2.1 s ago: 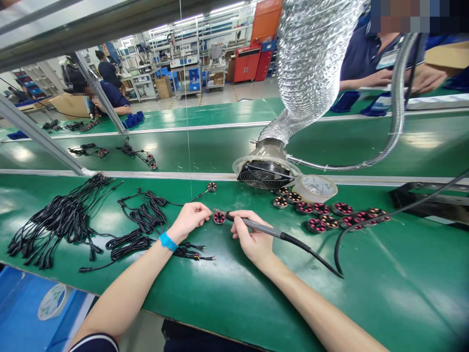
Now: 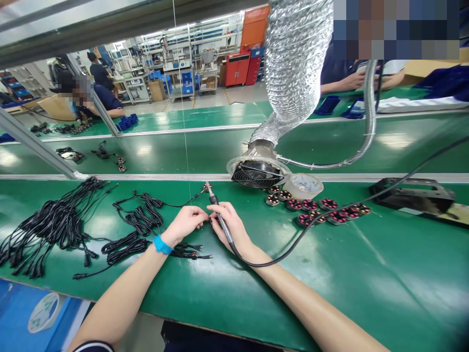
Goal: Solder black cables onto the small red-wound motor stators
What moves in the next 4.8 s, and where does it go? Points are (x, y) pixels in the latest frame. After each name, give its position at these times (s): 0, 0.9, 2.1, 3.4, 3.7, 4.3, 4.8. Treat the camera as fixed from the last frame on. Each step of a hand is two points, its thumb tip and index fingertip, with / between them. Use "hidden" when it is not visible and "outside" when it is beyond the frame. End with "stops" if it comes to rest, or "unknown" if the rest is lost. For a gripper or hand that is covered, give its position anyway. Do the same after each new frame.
grey soldering iron: (223, 223) (224, 219) (254, 228) (248, 223) (233, 224) (220, 225) (222, 228)
left hand: (209, 217)/(207, 222) (206, 218)/(205, 221) (208, 220)/(207, 224) (209, 219)/(208, 223) (209, 220)/(209, 224) (210, 221)/(209, 223) (210, 227)/(209, 228)
right hand: (215, 219)/(207, 208) (216, 219)/(210, 205) (234, 218)/(227, 223) (232, 213)/(226, 214) (221, 214)/(216, 206) (206, 222)/(204, 208) (208, 224)/(207, 212)

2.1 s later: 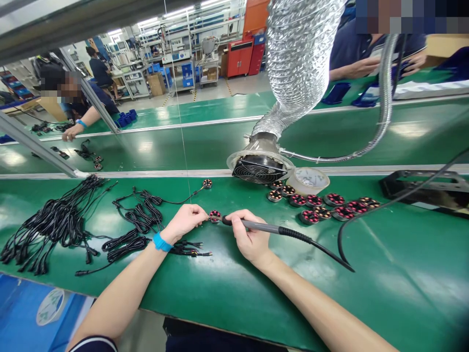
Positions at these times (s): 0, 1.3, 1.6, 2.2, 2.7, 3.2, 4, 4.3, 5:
grey soldering iron: (254, 226) (248, 220) (233, 221) (219, 223) (221, 226) (223, 224) (228, 221) (229, 221) (256, 232)
right hand: (234, 215)/(226, 221) (231, 210)/(225, 211) (220, 211)/(214, 204) (205, 220)/(203, 206) (207, 221)/(205, 209) (215, 223)/(206, 210) (220, 220)/(213, 206) (220, 221)/(215, 206) (236, 223)/(229, 229)

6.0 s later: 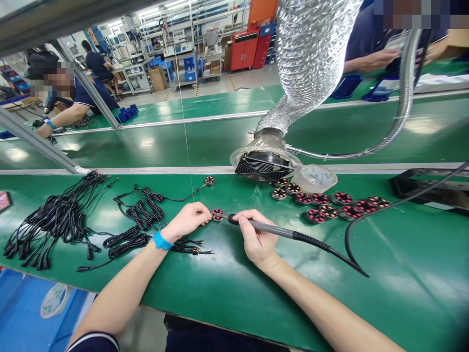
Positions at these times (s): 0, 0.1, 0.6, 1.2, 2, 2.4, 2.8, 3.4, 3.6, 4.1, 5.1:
grey soldering iron: (262, 227) (262, 226) (242, 218) (229, 215) (229, 215) (230, 215) (230, 216) (227, 218) (222, 219) (229, 218) (247, 213)
red-wound motor stator: (217, 214) (217, 214) (217, 214) (220, 214) (223, 214) (224, 215) (225, 215) (224, 215) hidden hidden (221, 191)
thin silver solder wire: (190, 164) (190, 164) (189, 164) (181, 161) (182, 159) (181, 160) (181, 160) (182, 162) (181, 163) (166, 166) (135, 171)
left hand: (210, 217)/(210, 221) (210, 217)/(210, 221) (211, 217)/(210, 220) (211, 212)/(208, 217) (214, 216)/(210, 218) (213, 216)/(209, 219) (215, 216)/(211, 218) (216, 217)/(211, 219) (219, 219)/(211, 224) (217, 207)/(211, 214) (219, 194)/(213, 184)
right hand: (241, 217)/(233, 221) (241, 217)/(233, 220) (230, 211)/(225, 203) (219, 217)/(215, 200) (220, 218)/(217, 201) (221, 218)/(218, 201) (220, 218)/(218, 201) (221, 217)/(213, 203) (220, 219)/(208, 207) (224, 219)/(217, 202) (240, 208)/(236, 198)

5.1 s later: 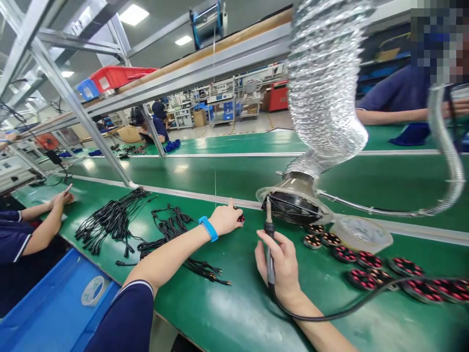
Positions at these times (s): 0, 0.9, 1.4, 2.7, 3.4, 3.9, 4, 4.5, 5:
grey soldering iron: (270, 249) (273, 247) (272, 251) (264, 248) (361, 311) (385, 296) (380, 297) (278, 281) (252, 252)
red-wound motor stator: (240, 218) (255, 152) (201, 170) stops
black cable with stator attached: (178, 219) (190, 204) (214, 191) (173, 171) stops
red-wound motor stator: (362, 280) (362, 280) (362, 280) (362, 280) (362, 280) (365, 280) (361, 280) (266, 272) (238, 250)
thin silver solder wire: (215, 181) (215, 181) (215, 181) (215, 181) (215, 181) (215, 181) (215, 181) (191, 191) (216, 186)
left hand: (244, 226)/(240, 215) (242, 172)/(242, 167) (235, 172)/(226, 173) (228, 226)/(223, 235) (198, 254)/(198, 252) (174, 231)/(178, 233) (175, 234)/(180, 234) (202, 240)/(202, 242) (243, 241)/(238, 243)
right hand: (263, 243)/(258, 231) (267, 242)/(261, 227) (267, 242)/(260, 227) (263, 245)/(254, 229) (346, 289)/(334, 273) (355, 285)/(354, 267) (351, 287)/(351, 268) (265, 278)/(258, 263) (235, 255)/(238, 239)

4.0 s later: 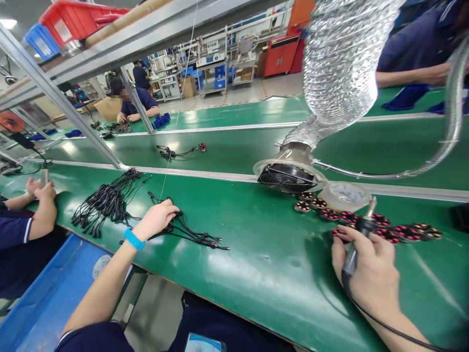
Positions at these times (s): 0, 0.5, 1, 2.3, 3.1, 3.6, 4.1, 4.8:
grey soldering iron: (357, 246) (273, 244) (249, 222) stops
red-wound motor stator: (341, 235) (261, 237) (236, 220) (241, 217) stops
thin silver solder wire: (165, 174) (187, 169) (211, 164) (204, 169) stops
left hand: (175, 213)/(180, 213) (202, 216)/(202, 218) (241, 213)/(236, 215) (239, 217)/(231, 221) (236, 212)/(232, 215) (239, 214)/(234, 217) (239, 212)/(232, 216) (240, 208)/(230, 215)
right hand: (334, 241)/(336, 226) (262, 242)/(256, 231) (234, 225)/(236, 212) (241, 222)/(239, 209) stops

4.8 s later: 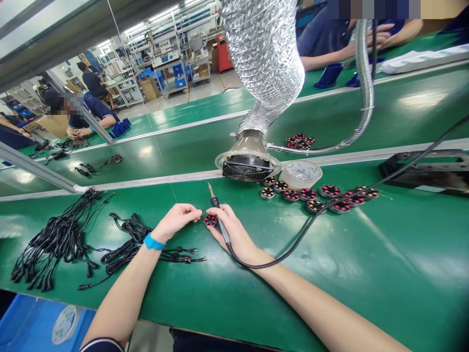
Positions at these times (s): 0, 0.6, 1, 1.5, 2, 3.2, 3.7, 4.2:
grey soldering iron: (220, 222) (220, 221) (220, 222) (220, 222) (224, 225) (266, 221) (260, 203) (253, 209)
thin silver solder wire: (169, 171) (169, 172) (169, 172) (169, 172) (188, 172) (207, 176) (210, 179) (206, 179)
bunch of red-wound stators: (300, 143) (300, 143) (300, 143) (300, 143) (300, 143) (300, 143) (227, 149) (221, 150)
left hand: (206, 213)/(199, 221) (207, 214)/(202, 222) (207, 212)/(202, 218) (206, 211)/(202, 219) (208, 218)/(209, 228) (205, 169)/(197, 159) (235, 156)/(235, 148) (230, 156)/(227, 151)
right hand: (213, 226)/(207, 213) (213, 226)/(206, 213) (212, 226)/(206, 214) (211, 227)/(206, 214) (215, 222)/(208, 213) (252, 211)/(248, 215) (247, 207)/(243, 209) (242, 208)/(238, 210)

